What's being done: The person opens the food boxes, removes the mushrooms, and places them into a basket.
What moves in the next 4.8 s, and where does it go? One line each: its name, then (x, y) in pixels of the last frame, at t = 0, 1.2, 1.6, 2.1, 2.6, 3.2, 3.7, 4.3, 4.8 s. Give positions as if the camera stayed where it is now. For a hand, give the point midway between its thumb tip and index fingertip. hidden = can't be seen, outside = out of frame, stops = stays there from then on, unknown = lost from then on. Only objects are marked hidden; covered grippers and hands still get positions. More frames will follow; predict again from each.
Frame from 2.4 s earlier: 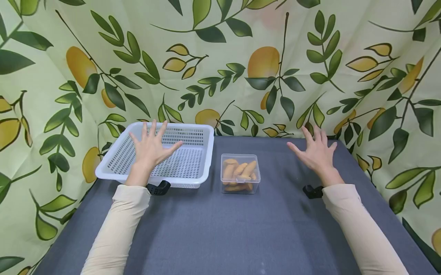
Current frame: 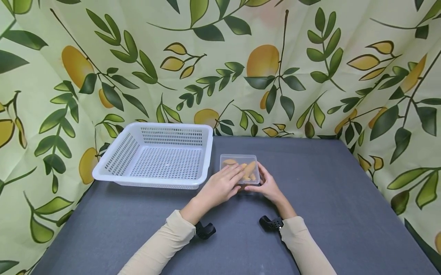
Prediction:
left hand: (245, 180) (246, 180) (245, 181) (246, 181) (247, 181) (247, 179) (249, 178) (243, 180) (231, 186)

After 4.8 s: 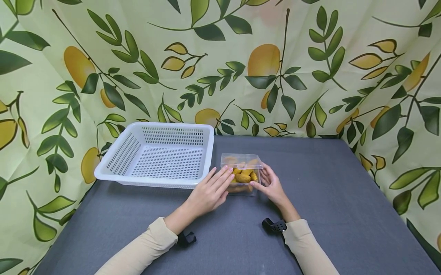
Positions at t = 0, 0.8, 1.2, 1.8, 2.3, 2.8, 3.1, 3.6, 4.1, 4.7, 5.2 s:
clear hinged food box lid: (242, 161) (241, 160) (242, 157) (242, 152) (241, 148) (240, 145) stops
left hand: (232, 185) (233, 181) (233, 174) (235, 163) (235, 153) (236, 145) (237, 141) (239, 138) (240, 136) (236, 147) (235, 158)

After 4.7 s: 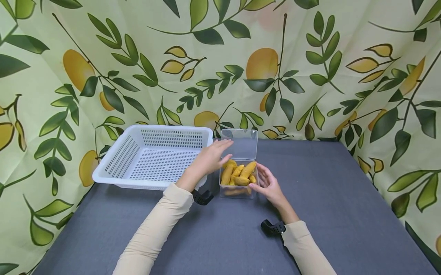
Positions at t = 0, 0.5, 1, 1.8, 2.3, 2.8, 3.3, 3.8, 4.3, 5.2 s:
yellow-brown mushroom: (227, 172) (227, 172) (227, 171) (228, 170) (226, 165) (215, 157) (202, 156) (188, 160) stops
left hand: (235, 150) (234, 161) (233, 163) (232, 159) (228, 152) (216, 146) (200, 144) (187, 148) (188, 153) (230, 168)

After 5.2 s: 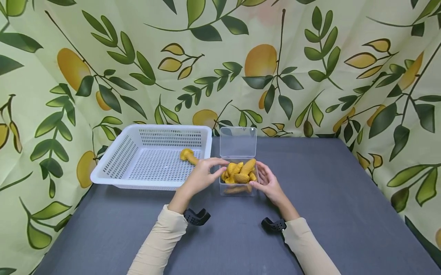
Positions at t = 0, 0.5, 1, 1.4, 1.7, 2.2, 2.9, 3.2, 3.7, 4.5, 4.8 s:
yellow-brown mushroom: (246, 170) (246, 170) (246, 170) (246, 170) (246, 170) (247, 170) (244, 167) (243, 164) (223, 154) (194, 154) (190, 156)
left hand: (230, 167) (238, 175) (244, 176) (243, 177) (243, 178) (244, 178) (241, 174) (239, 171) (220, 161) (189, 161) (184, 162)

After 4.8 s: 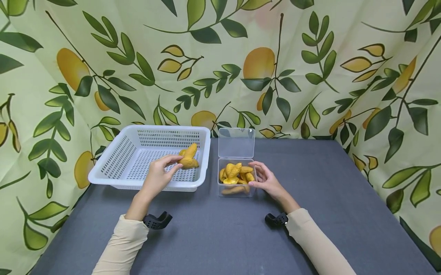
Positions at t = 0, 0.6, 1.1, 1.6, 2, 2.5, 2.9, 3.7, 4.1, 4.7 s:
yellow-brown mushroom: (189, 157) (181, 165) (188, 177) stops
left hand: (183, 163) (178, 166) (178, 164) (185, 163) (197, 160) (217, 160) (230, 163) (242, 167) stops

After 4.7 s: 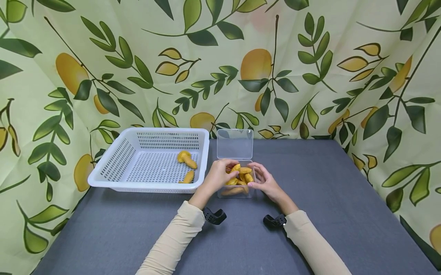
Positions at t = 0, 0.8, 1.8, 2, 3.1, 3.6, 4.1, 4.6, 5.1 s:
yellow-brown mushroom: (234, 174) (234, 172) (227, 166) (223, 166) (193, 157) (183, 161) (178, 170) (172, 173) (172, 173)
left hand: (241, 169) (242, 166) (234, 159) (231, 159) (196, 148) (186, 153) (182, 158) (186, 157) (196, 157)

